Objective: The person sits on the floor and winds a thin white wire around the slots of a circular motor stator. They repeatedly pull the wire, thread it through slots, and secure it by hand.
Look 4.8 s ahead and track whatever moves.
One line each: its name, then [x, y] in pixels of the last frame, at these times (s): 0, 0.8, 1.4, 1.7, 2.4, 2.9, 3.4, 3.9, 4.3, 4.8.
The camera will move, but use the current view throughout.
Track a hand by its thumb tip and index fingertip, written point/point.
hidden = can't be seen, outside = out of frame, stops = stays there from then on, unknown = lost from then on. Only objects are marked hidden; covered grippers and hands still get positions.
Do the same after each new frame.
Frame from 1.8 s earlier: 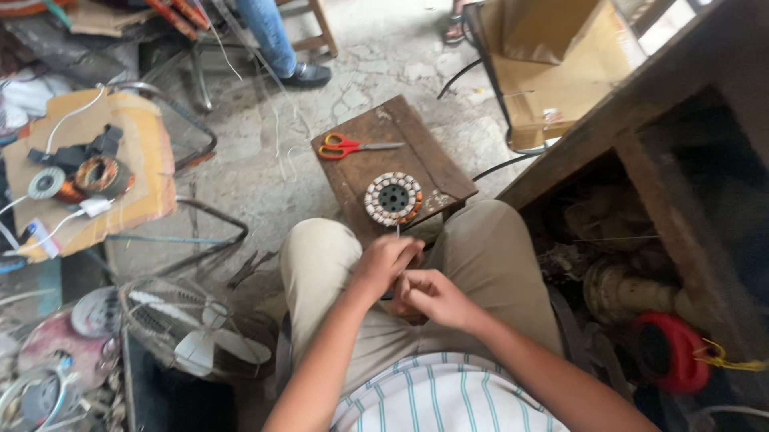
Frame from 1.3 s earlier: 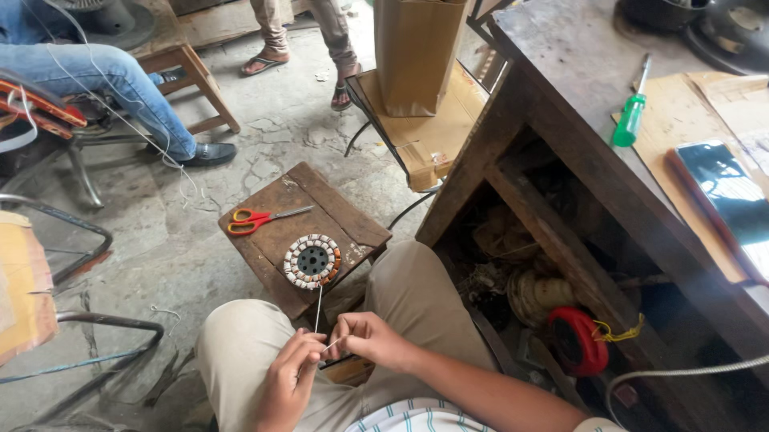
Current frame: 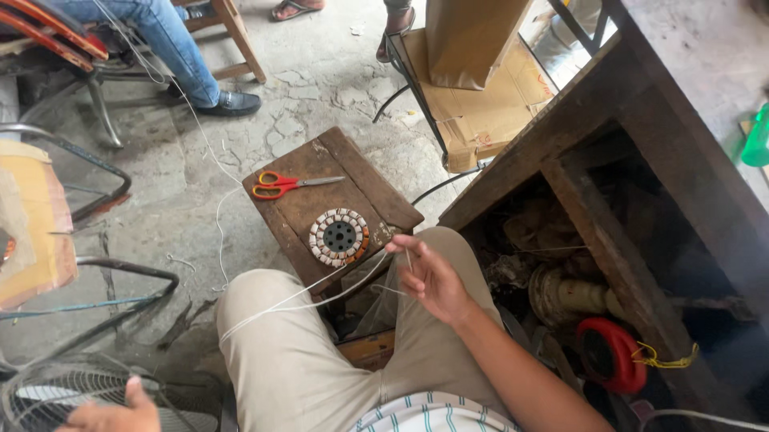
thin white string: [306, 290] [251, 305] [258, 329] [274, 292] [264, 364] [264, 363] [228, 367] [244, 353] [266, 354] [252, 350]
left hand: [150, 373]/[98, 383] [118, 374]/[126, 372] [337, 301]/[328, 296] [204, 324]/[209, 327] [193, 337]/[192, 339] [224, 414]/[226, 410] [58, 399]/[78, 390] [285, 406]/[297, 384] outside outside
right hand: [422, 247]/[395, 241] [383, 245]/[386, 262] [367, 267]/[364, 279] [378, 253]/[379, 269] [362, 272]/[360, 285] [309, 342]/[288, 305] [324, 356]/[314, 352] [314, 322]/[275, 332] [394, 239]/[361, 235] [438, 211]/[415, 197]

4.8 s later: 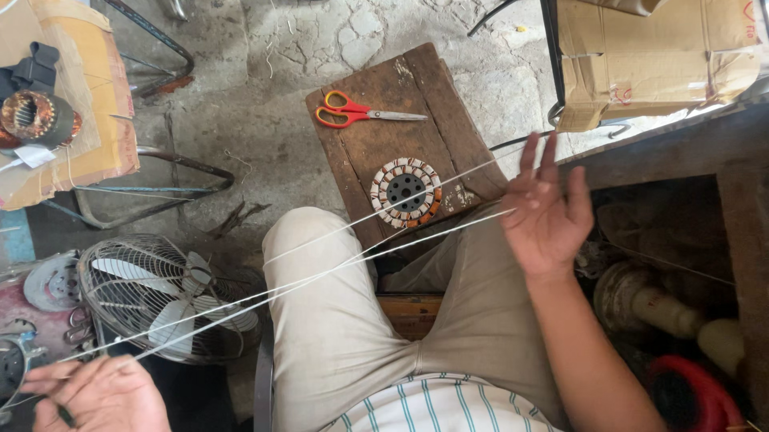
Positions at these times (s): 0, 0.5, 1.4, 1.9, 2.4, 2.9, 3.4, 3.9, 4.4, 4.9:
thin white string: [318, 277] [308, 288] [376, 275] [425, 300] [395, 226] [390, 239] [324, 239] [320, 268] [315, 272] [315, 273]
left hand: [57, 407]/[50, 390] outside [409, 291]/[403, 291] [420, 296]/[413, 289] [340, 246]/[331, 233] unknown
right hand: [584, 169]/[558, 143] [633, 155]/[634, 154] [646, 169]/[576, 124] [648, 157]/[575, 114] [541, 167]/[523, 130] [453, 214]/[446, 184] [447, 203]/[450, 157] [433, 228]/[420, 180] [434, 211]/[431, 194] [435, 208]/[435, 196]

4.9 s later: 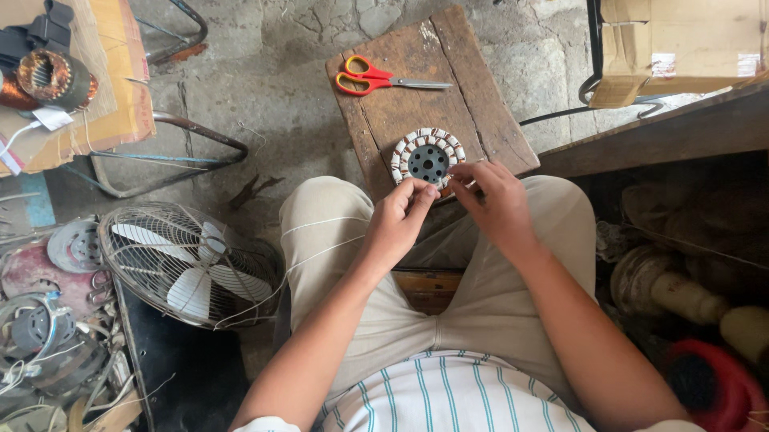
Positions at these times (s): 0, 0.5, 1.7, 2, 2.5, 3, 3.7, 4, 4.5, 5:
right hand: [453, 185]/[454, 171] [458, 184]/[463, 177] [457, 186]/[462, 180] [455, 188]/[463, 183] [458, 189]/[467, 187] [457, 188]/[466, 184] [457, 189]/[468, 185] [456, 189]/[468, 185] [454, 195]/[457, 191] [451, 192]/[451, 186]

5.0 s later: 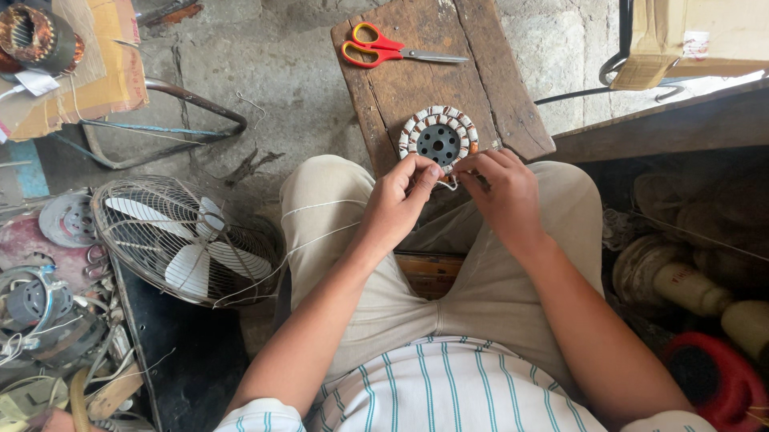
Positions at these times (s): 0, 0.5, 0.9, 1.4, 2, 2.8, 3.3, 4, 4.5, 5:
thin white string: [327, 235] [327, 234] [328, 232] [325, 231] [326, 229] [328, 224] stops
left hand: [437, 170]/[437, 177] [436, 169]/[438, 172] [440, 171]/[442, 159] [447, 176]/[452, 167] [442, 204]/[443, 199] [462, 209]/[453, 201] [463, 190]/[451, 186] [439, 167]/[446, 179] [444, 169]/[448, 181] [445, 174]/[444, 177]
right hand: [460, 177]/[460, 170] [453, 183]/[451, 171] [448, 193]/[464, 190] [438, 221]/[450, 220] [464, 283]/[486, 278] [445, 188]/[440, 190] [440, 264]/[445, 263] [432, 191]/[442, 187] [434, 180]/[440, 180] [427, 211]/[430, 205]

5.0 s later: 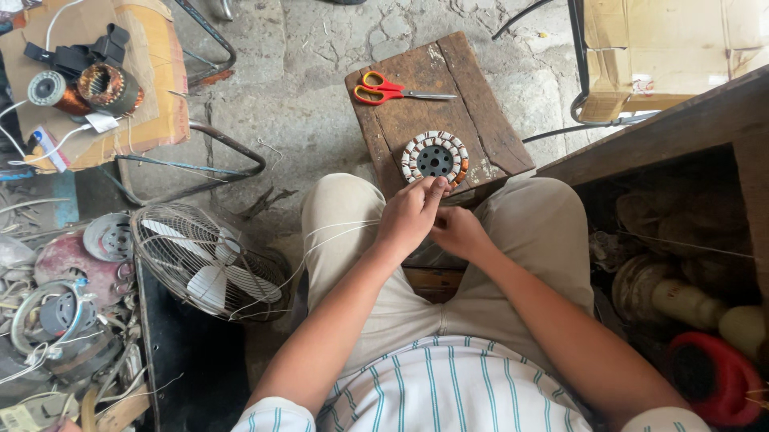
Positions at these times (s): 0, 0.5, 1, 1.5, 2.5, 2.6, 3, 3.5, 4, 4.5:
thin white string: [339, 235] [330, 240] [333, 238] [391, 222] [358, 242] [357, 241] [332, 243] [351, 234] [350, 236] [356, 229]
left hand: [443, 179]/[443, 187] [455, 190]/[452, 190] [452, 193]/[454, 192] [379, 249]/[376, 226] [250, 342]/[258, 351] [234, 338]/[248, 346] [196, 321]/[209, 311] [460, 173]/[468, 170] [433, 165]/[446, 166] [448, 174]/[452, 177]
right hand: [430, 228]/[433, 224] [446, 261]/[455, 247] [445, 209]/[443, 214] [437, 220]/[441, 222] [441, 203]/[448, 206] [442, 204]/[449, 207] [441, 265]/[442, 260] [443, 198]/[445, 198] [438, 201]/[443, 204] [452, 231]/[458, 227]

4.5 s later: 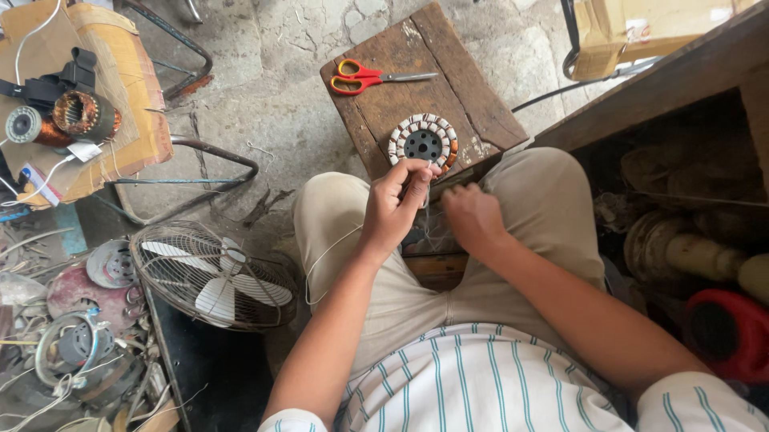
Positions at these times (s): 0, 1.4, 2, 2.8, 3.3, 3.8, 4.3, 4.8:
left hand: [427, 172]/[433, 174] [426, 172]/[431, 174] [422, 171]/[434, 174] [429, 171]/[436, 171] [432, 171]/[427, 175] [428, 166]/[427, 171] [425, 165]/[438, 166] [411, 165]/[438, 167]
right hand: [447, 221]/[453, 217] [438, 191]/[446, 190] [430, 206]/[437, 205] [431, 189]/[431, 193] [427, 234]/[434, 229] [439, 192]/[452, 190] [431, 188]/[431, 195] [432, 185]/[433, 193]

